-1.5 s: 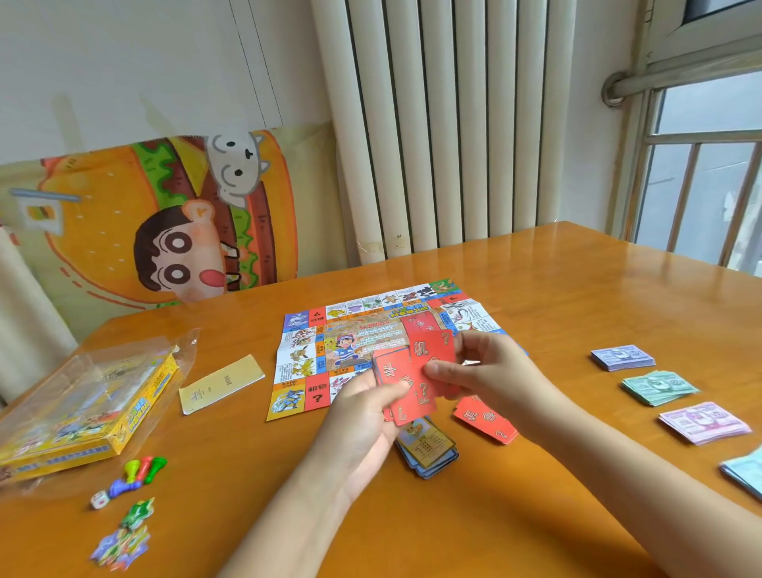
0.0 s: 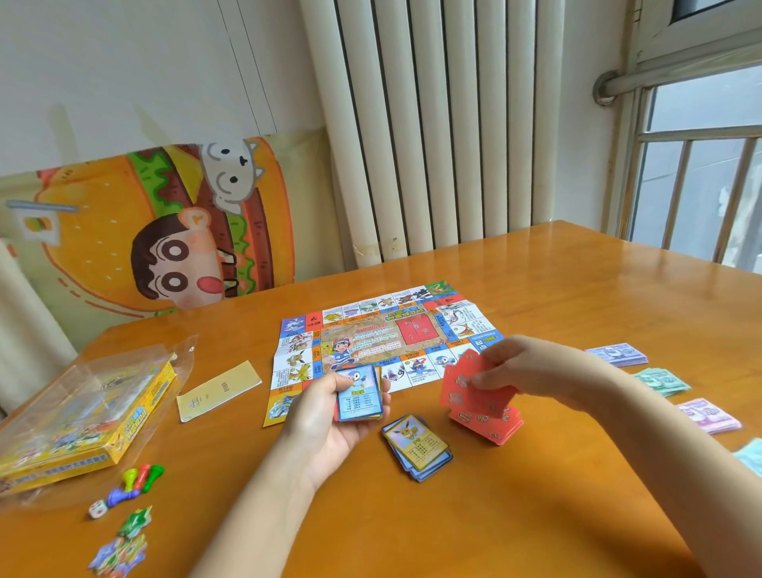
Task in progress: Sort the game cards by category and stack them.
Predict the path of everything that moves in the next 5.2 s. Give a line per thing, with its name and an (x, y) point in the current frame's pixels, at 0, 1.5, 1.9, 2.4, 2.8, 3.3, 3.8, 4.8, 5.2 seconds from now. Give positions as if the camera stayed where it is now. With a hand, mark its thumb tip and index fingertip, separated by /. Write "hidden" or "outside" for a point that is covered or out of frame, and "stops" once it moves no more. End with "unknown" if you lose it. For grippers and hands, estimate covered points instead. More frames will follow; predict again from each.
mixed deck of game cards: (358, 394) (373, 386) (346, 378) (354, 399) (354, 398) (387, 392) (386, 389) (383, 392) (393, 394)
stack of red chance cards: (489, 424) (489, 424) (489, 424) (489, 424) (489, 424) (489, 424) (489, 424) (482, 413) (472, 408)
blue picture card: (358, 393) (424, 396) (427, 400) (411, 440) stops
red chance cards: hidden (371, 383) (350, 377) (356, 397) (358, 395) (399, 385) (428, 387) (483, 411) (472, 408)
left hand: (356, 382)/(376, 375) (404, 388)/(403, 370) (354, 376)/(353, 363) (364, 402)/(375, 387) (364, 397)/(370, 383) (401, 392)/(407, 380) (405, 395)/(411, 381) (389, 395)/(400, 375) (401, 394)/(406, 377)
right hand: (469, 385)/(474, 390) (412, 392)/(422, 390) (416, 389)/(425, 393) (392, 443)/(400, 388) (398, 411)/(399, 382) (400, 387)/(404, 389) (417, 397)/(415, 387) (480, 446)/(456, 389) (463, 419)/(456, 393)

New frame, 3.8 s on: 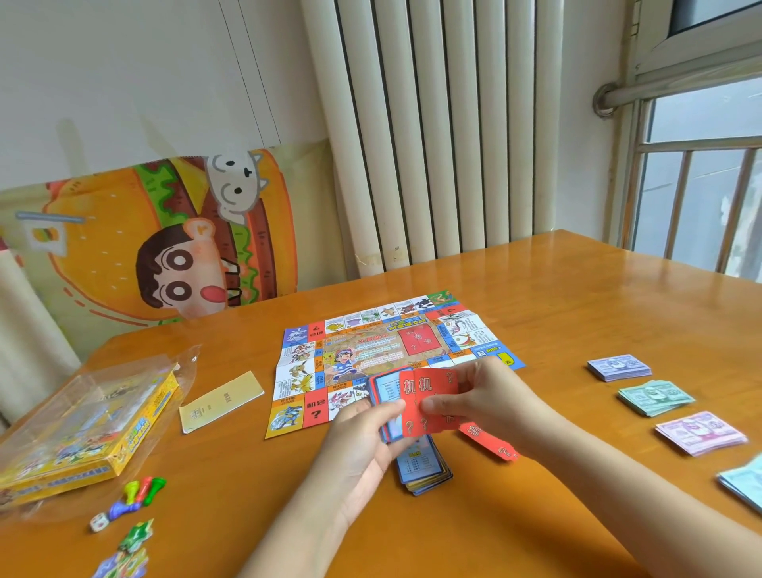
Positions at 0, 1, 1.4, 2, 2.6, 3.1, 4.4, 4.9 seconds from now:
mixed deck of game cards: (388, 402) (385, 404) (395, 406) (375, 384) (368, 390) (366, 390) (360, 429) (369, 408)
stack of red chance cards: (489, 442) (485, 426) (475, 421) (490, 440) stops
red chance cards: (431, 399) (486, 424) (475, 420) hidden hidden hidden hidden hidden
pair of blue picture cards: hidden (390, 402) (404, 403) (429, 359) (429, 362) (412, 383) (415, 453) (426, 462)
red chance card: hidden hidden hidden hidden hidden (365, 385) (361, 429) (371, 408)
left hand: (408, 407)/(413, 393) (391, 407)/(403, 386) (404, 406)/(409, 389) (382, 381)/(386, 365) (393, 395)/(393, 378) (395, 395)/(394, 378) (362, 428)/(374, 432) (364, 409)/(382, 404)
right hand: (420, 409)/(417, 400) (484, 459)/(459, 401) (466, 432)/(459, 404) (432, 358)/(430, 366) (433, 362)/(430, 363) (423, 388)/(421, 397) (410, 459)/(394, 407) (399, 421)/(400, 396)

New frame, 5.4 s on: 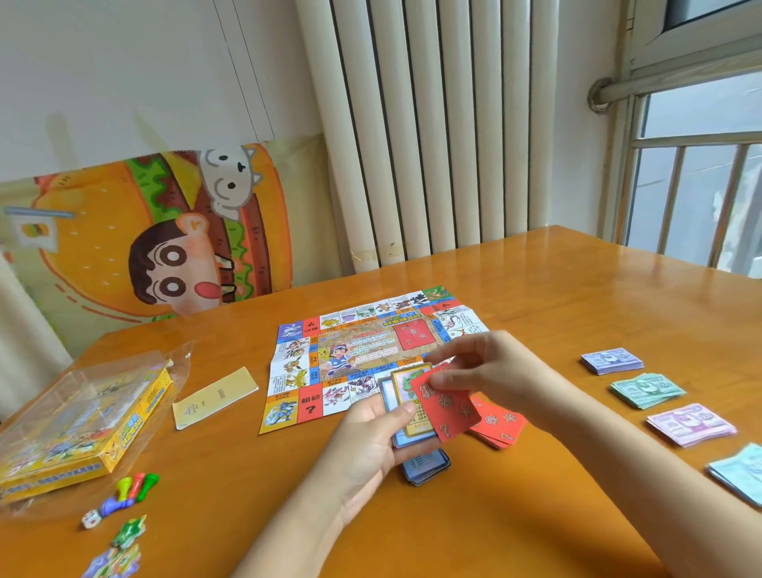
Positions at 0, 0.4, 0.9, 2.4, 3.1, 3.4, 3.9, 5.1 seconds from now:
mixed deck of game cards: (406, 405) (381, 401) (369, 387) (384, 386) (412, 417) (418, 443) hidden hidden
stack of blue and yellow picture cards: (425, 466) (425, 466) (425, 466) (425, 466) (425, 466) (425, 466) (402, 453) (509, 552)
red chance card: (445, 403) (483, 413) (480, 430) (480, 430) hidden hidden hidden hidden
yellow card with green creature: (412, 397) (405, 396) (407, 384) (414, 457) (414, 457) hidden hidden hidden
left hand: (415, 404)/(430, 397) (402, 402)/(404, 388) (399, 387)/(398, 372) (379, 374)/(387, 367) (379, 396)/(370, 415) (394, 448)/(389, 442) (363, 424)/(377, 428) (425, 503)/(430, 485)
right hand: (429, 379)/(424, 365) (456, 397)/(459, 387) (411, 372)/(424, 392) (415, 384)/(414, 378) (417, 403)/(402, 373) (408, 421)/(407, 395) (401, 464)/(379, 428) (475, 548)/(461, 473)

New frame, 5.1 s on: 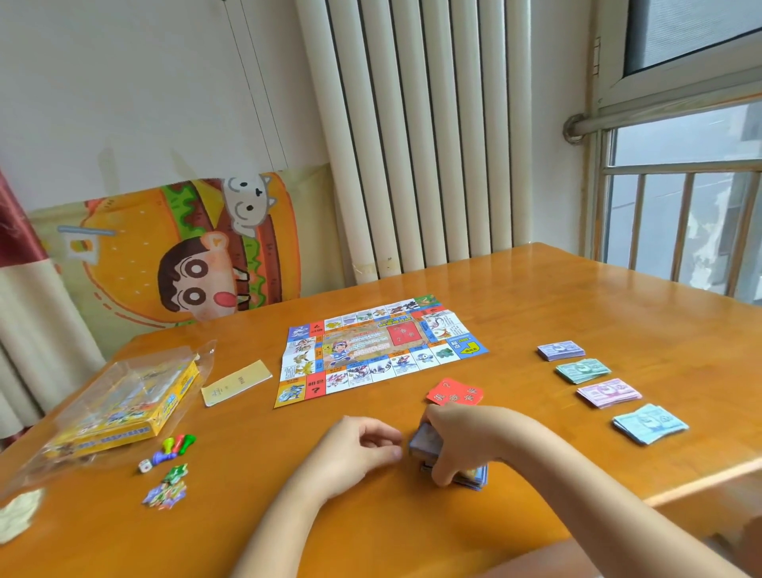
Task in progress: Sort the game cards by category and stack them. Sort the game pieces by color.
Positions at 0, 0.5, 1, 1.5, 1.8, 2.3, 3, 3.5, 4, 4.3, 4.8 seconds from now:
stack of blue and yellow picture cards: (448, 456) (456, 420) (443, 429) (414, 445) (412, 443) (500, 437) (524, 437) (524, 438) (526, 434) (526, 434) hidden
stack of red chance cards: (455, 394) (455, 394) (455, 394) (434, 398) (447, 401) (542, 415) (588, 438) (584, 430) (584, 430) hidden hidden
green star token: hidden hidden hidden hidden hidden hidden hidden hidden hidden (173, 472) (189, 473)
left hand: (401, 448)/(405, 436) (436, 429)/(430, 429) (448, 432)/(447, 433) (404, 436)/(399, 437) (441, 461)/(404, 406) (523, 463)/(510, 409) (546, 460)/(514, 406) (546, 456)/(509, 394) (306, 420)/(286, 439) (164, 484)/(152, 460) (163, 498)/(163, 453)
right hand: (436, 478)/(431, 431) (445, 437)/(444, 399) (421, 455)/(416, 392) (428, 408)/(413, 378) (444, 415)/(427, 389) (540, 427)/(531, 398) (542, 393)/(531, 401) (529, 386)/(520, 391) (329, 416)/(344, 400) (237, 460)/(227, 441) (209, 475)/(178, 471)

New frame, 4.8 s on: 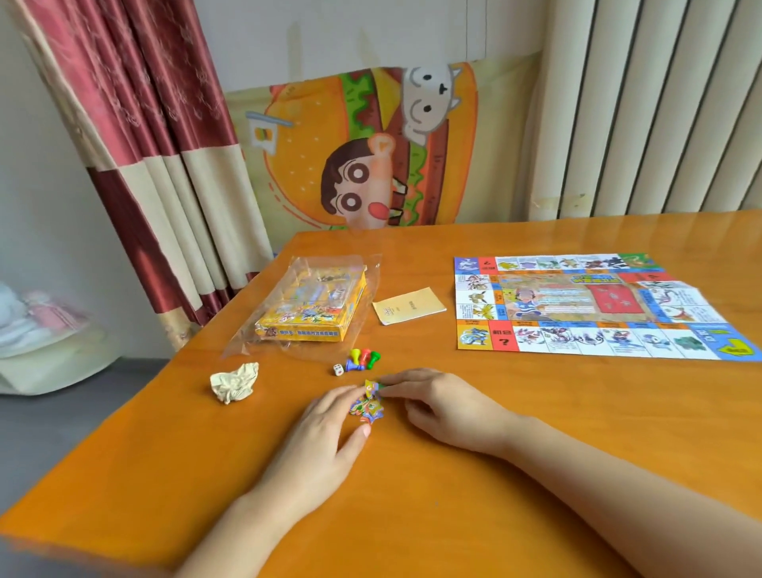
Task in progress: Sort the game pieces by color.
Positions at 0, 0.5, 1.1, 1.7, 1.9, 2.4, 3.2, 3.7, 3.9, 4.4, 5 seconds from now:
green star token: (390, 396) (407, 403) (404, 390) (376, 384) (376, 384) (376, 384) (367, 378) (358, 383) (358, 383) (351, 393) (341, 385)
green star token: hidden hidden (380, 451) (380, 451) (380, 451) (384, 429) (375, 386) (368, 397) (366, 397) (354, 394) hidden
blue star token: hidden (387, 403) (407, 423) stops
pile of colored star tokens: (368, 406) (373, 413) (369, 439) (371, 443) (363, 439) (359, 433) (353, 440) stops
left hand: (370, 414)/(367, 370) (391, 429)/(401, 394) (385, 466)/(394, 424) (374, 430)/(387, 387) (379, 441)/(382, 381) (366, 436)/(372, 372) (368, 383)/(367, 362) (366, 391)/(357, 365) (365, 392)/(360, 370) (350, 385)/(357, 381) (342, 427)/(342, 416)
right hand: (406, 404)/(375, 388) (404, 409)/(399, 383) (419, 401)/(406, 395) (431, 437)/(380, 440) (431, 439)/(382, 448) (420, 427)/(385, 430) (382, 385)/(373, 367) (364, 395)/(363, 387) (368, 393)/(369, 374) (359, 391)/(360, 382) (376, 410)/(344, 408)

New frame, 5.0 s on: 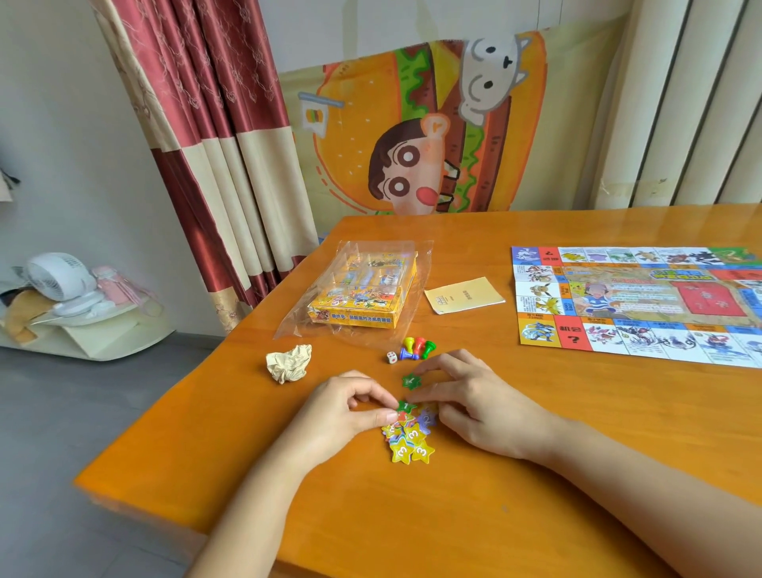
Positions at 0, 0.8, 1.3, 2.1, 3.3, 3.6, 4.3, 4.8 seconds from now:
green star token: (406, 408) (406, 408) (406, 408) (406, 408) (406, 408) (418, 380) (420, 369) (417, 371)
left hand: (399, 417)/(400, 406) (386, 410)/(403, 395) (406, 417)/(416, 413) (394, 402)/(387, 396) (389, 389)/(392, 370) (411, 390)/(396, 366) (414, 390)/(406, 366) (409, 386)/(411, 363)
right hand: (438, 403)/(401, 397) (443, 408)/(403, 417) (447, 396)/(420, 415) (434, 410)/(394, 409) (442, 372)/(417, 363) (417, 379)/(411, 356) (411, 386)/(413, 363) (412, 386)/(411, 371)

